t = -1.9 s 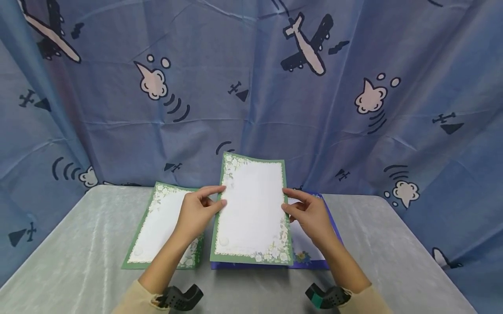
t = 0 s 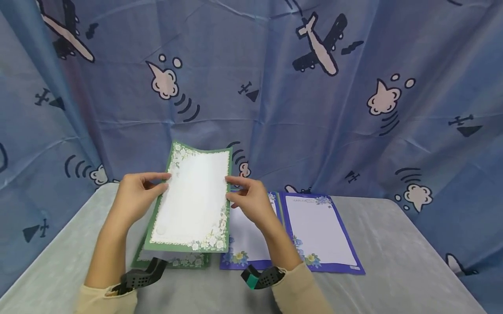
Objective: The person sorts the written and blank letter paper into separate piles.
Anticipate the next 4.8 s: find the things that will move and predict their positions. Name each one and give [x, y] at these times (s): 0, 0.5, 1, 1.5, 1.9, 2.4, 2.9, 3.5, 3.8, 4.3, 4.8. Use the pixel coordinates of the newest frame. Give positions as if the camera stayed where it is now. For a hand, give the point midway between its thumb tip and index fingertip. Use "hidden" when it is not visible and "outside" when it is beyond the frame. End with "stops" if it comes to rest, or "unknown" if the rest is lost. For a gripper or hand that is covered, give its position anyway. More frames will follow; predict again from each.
green-bordered floral letter paper: [193, 198] [187, 213] [187, 220] [185, 225] stops
left hand: [177, 181] [174, 192] [176, 202] [173, 209] [173, 212] [172, 213] [172, 213] [178, 205] [207, 201] [240, 217] [241, 221]
right hand: [234, 186] [223, 199] [222, 208] [222, 213] [222, 216] [223, 217] [217, 218] [223, 211] [249, 206] [277, 214] [288, 219]

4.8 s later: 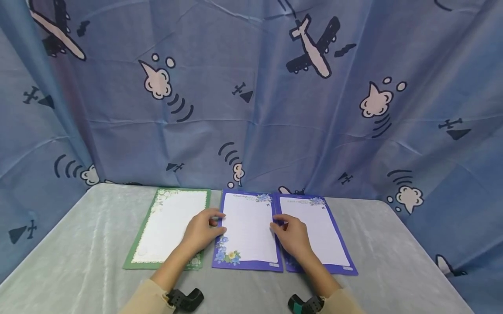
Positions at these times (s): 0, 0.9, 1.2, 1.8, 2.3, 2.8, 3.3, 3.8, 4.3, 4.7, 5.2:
purple-bordered floral letter paper: [248, 229] [247, 225] [248, 225] [247, 226] [246, 228] [247, 222] [252, 217] [266, 205] [293, 191] [308, 185] [314, 190]
left hand: [234, 222] [231, 221] [230, 221] [230, 219] [232, 220] [232, 214] [235, 208] [245, 197] [269, 179] [280, 178] [287, 182]
right hand: [281, 221] [280, 223] [280, 223] [279, 223] [280, 223] [281, 219] [286, 211] [302, 197] [330, 183] [346, 179] [352, 179]

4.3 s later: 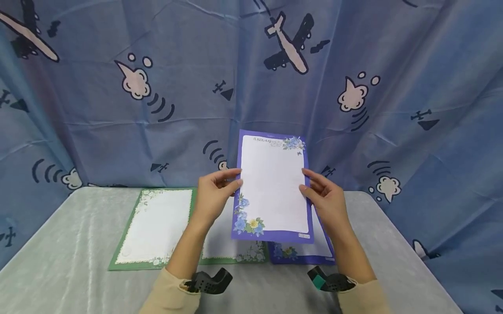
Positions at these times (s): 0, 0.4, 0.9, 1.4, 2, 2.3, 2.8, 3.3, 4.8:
purple-bordered floral letter paper: [273, 186] [286, 179] [292, 184] [299, 190] [299, 204] [297, 210] [295, 221] [294, 224] [291, 226]
left hand: [250, 175] [260, 174] [267, 178] [276, 186] [281, 198] [282, 203] [285, 210] [284, 213] [273, 219]
right hand: [310, 177] [324, 172] [329, 172] [333, 174] [327, 185] [323, 192] [314, 204] [314, 207] [319, 217]

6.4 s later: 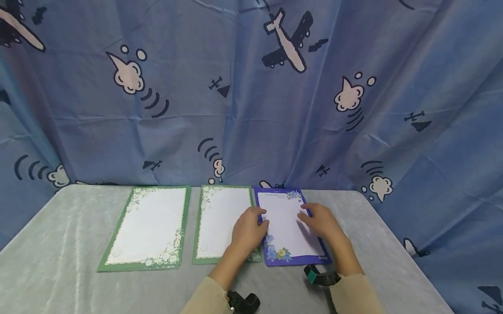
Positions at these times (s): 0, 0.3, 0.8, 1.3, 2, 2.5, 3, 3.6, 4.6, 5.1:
green-bordered floral letter paper: [226, 222] [226, 222] [226, 222] [226, 222] [229, 221] [231, 218] [233, 217] [233, 213] [236, 207] [216, 213]
left hand: [275, 216] [274, 213] [251, 217] [217, 213] [215, 217] [218, 214] [218, 212] [216, 203] [221, 197] [199, 199]
right hand: [308, 211] [294, 207] [267, 212] [265, 216] [263, 217] [265, 213] [269, 208] [271, 204] [270, 199] [253, 202]

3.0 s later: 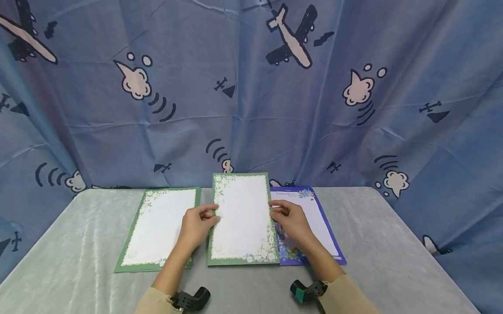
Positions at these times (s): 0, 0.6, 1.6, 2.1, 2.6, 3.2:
green-bordered floral letter paper: [242, 217] [243, 213] [245, 207] [225, 213] [196, 216] [175, 217]
left hand: [228, 212] [225, 203] [230, 198] [208, 201] [179, 207] [159, 209]
right hand: [278, 207] [280, 203] [279, 198] [262, 202] [233, 206] [213, 210]

